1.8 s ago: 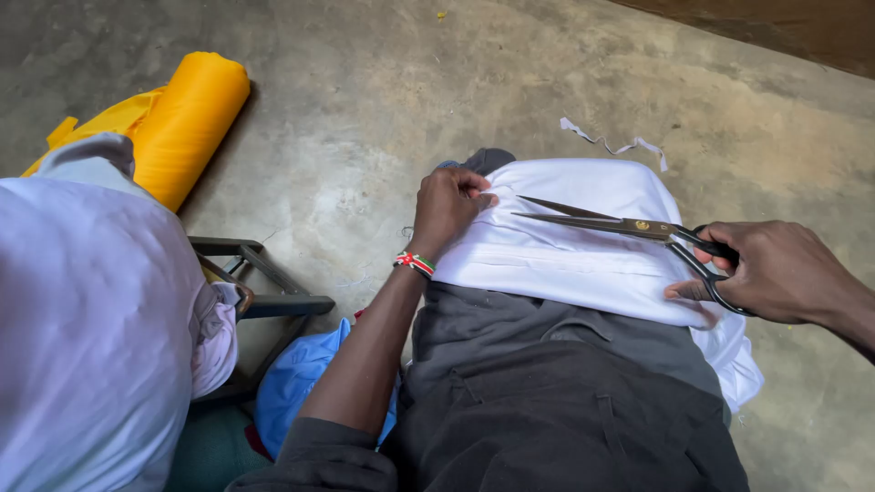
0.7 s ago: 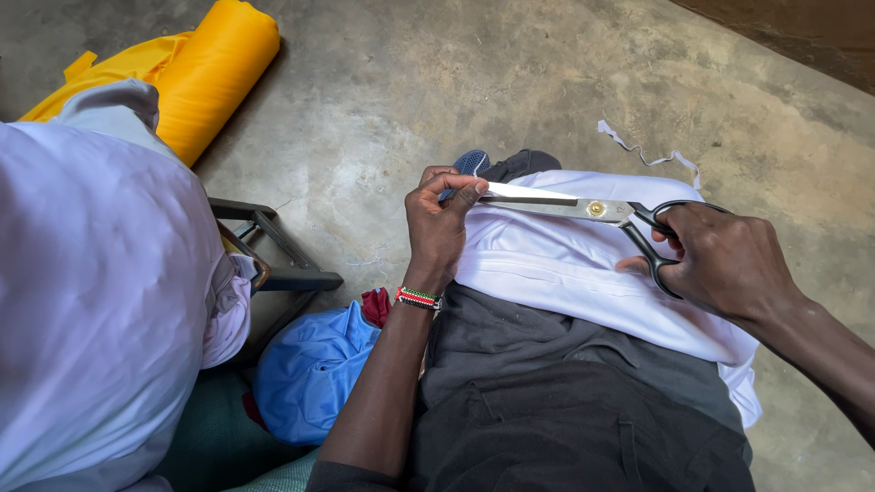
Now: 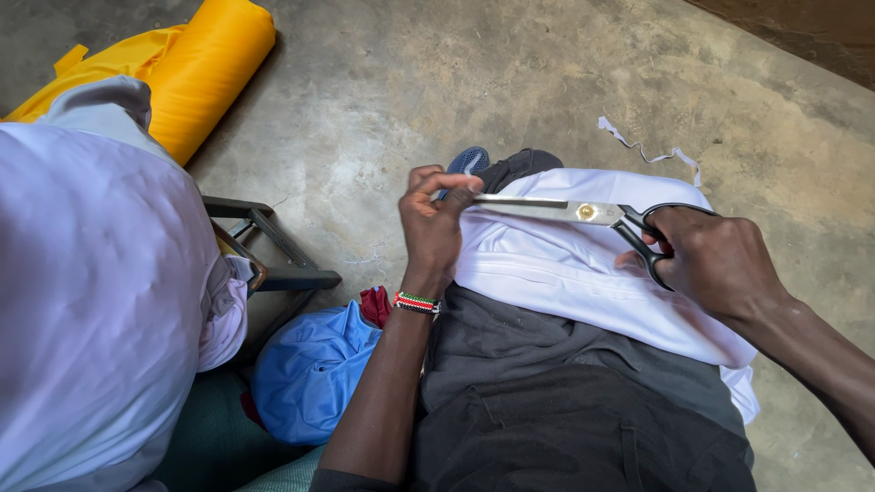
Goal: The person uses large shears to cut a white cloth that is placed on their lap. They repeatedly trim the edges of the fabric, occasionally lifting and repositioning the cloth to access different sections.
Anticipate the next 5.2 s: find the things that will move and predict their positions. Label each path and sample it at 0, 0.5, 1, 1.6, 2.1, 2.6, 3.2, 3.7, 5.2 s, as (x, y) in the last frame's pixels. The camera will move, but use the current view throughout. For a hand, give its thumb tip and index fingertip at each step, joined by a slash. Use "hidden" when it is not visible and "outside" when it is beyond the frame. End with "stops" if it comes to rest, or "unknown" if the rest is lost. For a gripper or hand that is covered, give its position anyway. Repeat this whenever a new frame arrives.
large black-handled shears: (587, 212) (527, 139) outside outside (719, 252) (753, 235) (732, 318) (733, 333) (713, 313)
white cloth: (585, 254) (603, 258) (701, 245) (837, 198) (611, 231) (619, 225) (625, 228) (621, 222) (616, 219)
left hand: (477, 181)/(472, 179) (492, 218)/(483, 211) (570, 183)/(581, 175) (574, 20)/(591, 0) (400, 129)/(418, 126) (704, 289)/(687, 290) (681, 296)/(661, 287) (666, 300)/(645, 277) (672, 305)/(639, 267)
right hand: (633, 255)/(664, 240) (559, 210)/(572, 191) outside outside (696, 328)/(710, 315) (719, 323)/(735, 317) (731, 396)/(797, 395) (731, 417)/(802, 409) (719, 399)/(800, 386)

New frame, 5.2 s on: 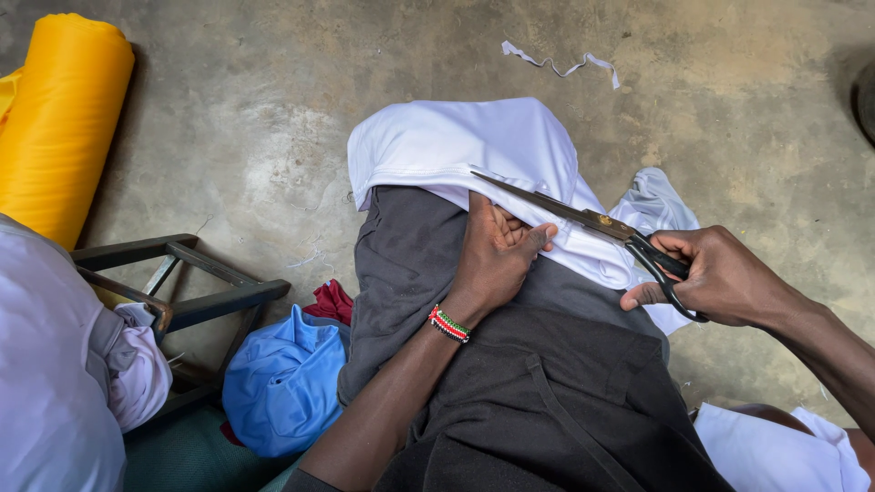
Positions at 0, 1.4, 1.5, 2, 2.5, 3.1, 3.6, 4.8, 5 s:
large black-handled shears: (602, 223) (565, 206) (565, 205) (571, 212) (565, 210) (555, 202) (534, 190) (546, 202) (533, 194)
white cloth: (479, 156) (473, 152) (472, 150) (479, 147) (472, 147) stops
left hand: (554, 228)/(515, 199) (528, 216)/(491, 172) (526, 214)/(486, 166) (491, 194)/(466, 170) (486, 200)/(454, 156) (495, 199)/(461, 164) (493, 198)/(448, 154) (458, 181)/(420, 136) (467, 191)/(428, 147)
right hand: (623, 306)/(690, 272) (581, 289)/(649, 255) (581, 284)/(647, 255) (587, 309)/(648, 266) (585, 307)/(646, 261) (572, 288)/(639, 251) (556, 279)/(618, 237) (566, 295)/(627, 254) (548, 287)/(605, 246)

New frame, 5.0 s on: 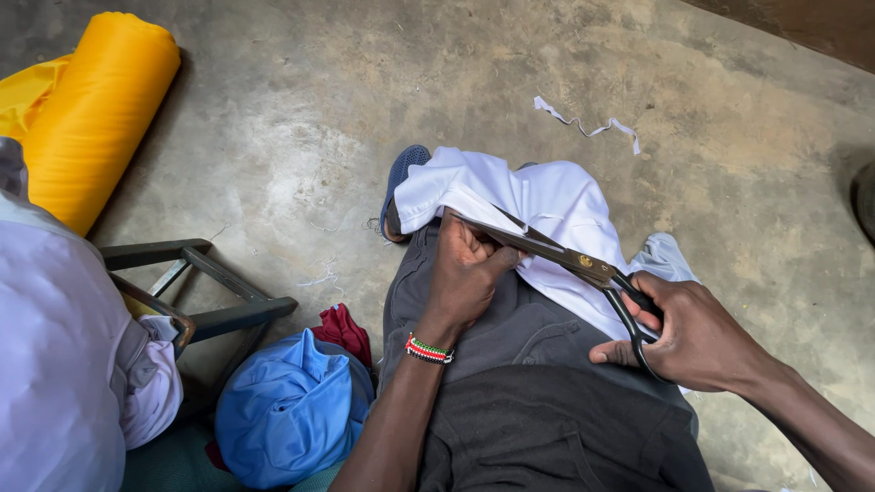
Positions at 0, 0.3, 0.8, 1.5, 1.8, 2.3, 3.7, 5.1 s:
large black-handled shears: (584, 264) (578, 259) (583, 263) (587, 265) (576, 263) (589, 263) (575, 256) (564, 259)
left hand: (527, 255)/(492, 208) (529, 251)/(495, 208) (518, 242)/(494, 211) (497, 224)/(489, 218) (519, 251)/(492, 211) (494, 224)/(495, 220) (517, 247)/(490, 200) (522, 258)/(487, 197)
right hand: (592, 358)/(652, 325) (590, 353)/(646, 320) (587, 353)/(654, 325) (593, 350)/(662, 328) (580, 357)/(650, 326) (597, 345)/(666, 327) (584, 337)/(647, 319) (576, 339)/(637, 323)

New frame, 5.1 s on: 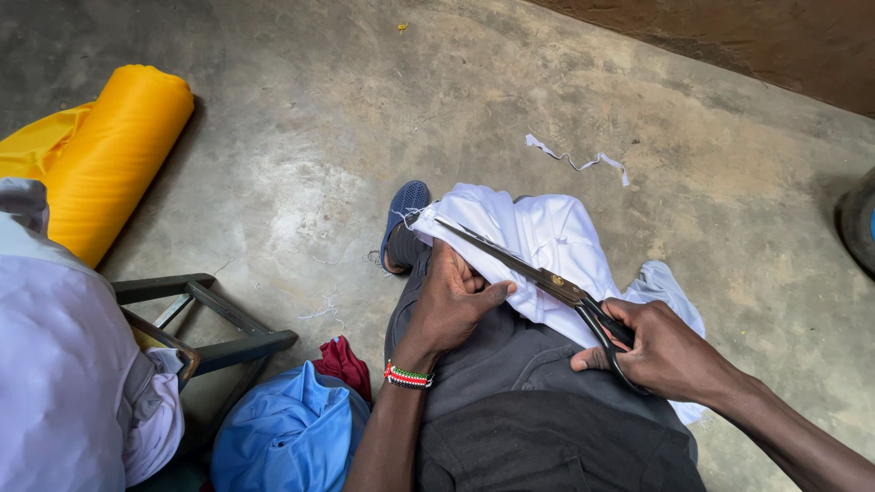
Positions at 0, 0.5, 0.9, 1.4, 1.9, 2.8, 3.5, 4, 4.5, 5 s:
large black-handled shears: (555, 284) (545, 223) (552, 226) (628, 255) (575, 236) outside (590, 199) (575, 190) (573, 192) (610, 208)
white cloth: (533, 241) (518, 245) (521, 254) (555, 273) (530, 249) (590, 241) (520, 288) (516, 281) (510, 282) (528, 282)
left hand: (514, 284)/(480, 227) (545, 287)/(511, 221) (451, 249)/(426, 214) (444, 203)/(455, 190) (415, 173)/(411, 173) (452, 197)/(471, 188) (373, 291)/(385, 284) (451, 244)/(466, 247) (333, 229)/(335, 215) (437, 259)/(443, 254)
right hand: (570, 361)/(627, 344) (535, 315)/(567, 297) (562, 304)/(574, 293) (638, 340)/(645, 328) (583, 302)/(605, 291) (824, 276)/(866, 265) (594, 261)/(618, 256) (570, 248)/(604, 255) (570, 248)/(605, 253) (625, 273)/(673, 251)

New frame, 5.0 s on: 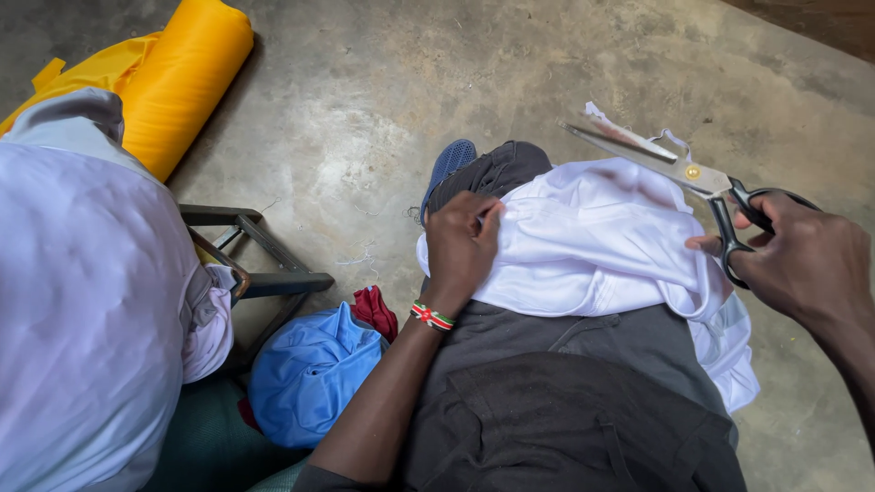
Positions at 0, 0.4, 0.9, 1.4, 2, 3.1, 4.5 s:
large black-handled shears: (690, 174) (643, 223) (612, 219) (611, 147) (613, 182) (650, 229) (636, 231)
white cloth: (588, 242) (582, 248) (576, 248) (566, 248) (560, 243) (579, 250) (578, 251)
left hand: (497, 206)/(502, 203) (486, 198)/(489, 203) (493, 199)/(495, 202) (436, 171)/(408, 151) (407, 221)/(422, 211) (496, 201)/(504, 211) (484, 195)/(487, 197)
right hand: (695, 245)/(756, 226) (736, 283)/(746, 273) (678, 276)/(709, 254) (624, 226)/(667, 213) (624, 253)/(630, 241) (687, 287)/(737, 276) (674, 291)/(734, 280)

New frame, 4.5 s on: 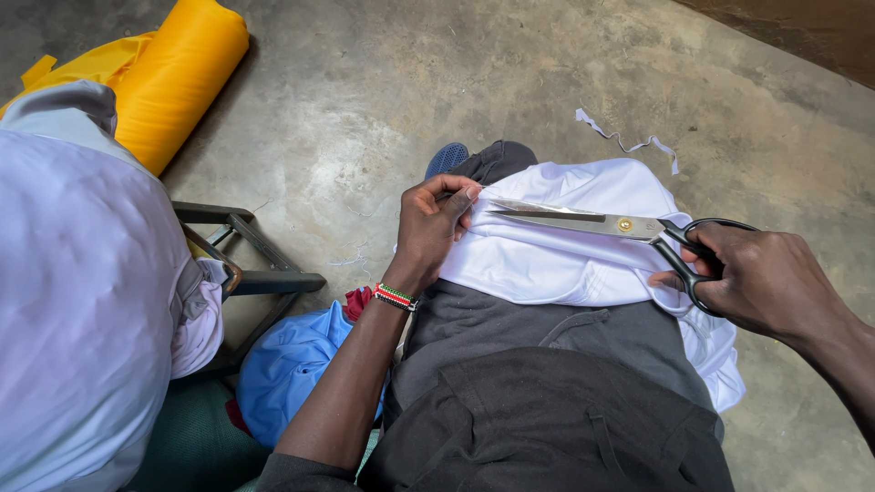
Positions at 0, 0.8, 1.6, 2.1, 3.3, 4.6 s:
large black-handled shears: (623, 225) (600, 220) (638, 217) (646, 199) (556, 163) (654, 223)
left hand: (477, 187)/(479, 190) (461, 188)/(462, 191) (394, 197)/(382, 158) (489, 216)/(496, 199) (570, 217)/(565, 214) (561, 207)/(541, 184)
right hand: (659, 283)/(716, 271) (681, 271)/(684, 259) (662, 284)/(718, 265) (655, 273)/(698, 259) (596, 226)/(596, 203) (664, 300)/(713, 288)

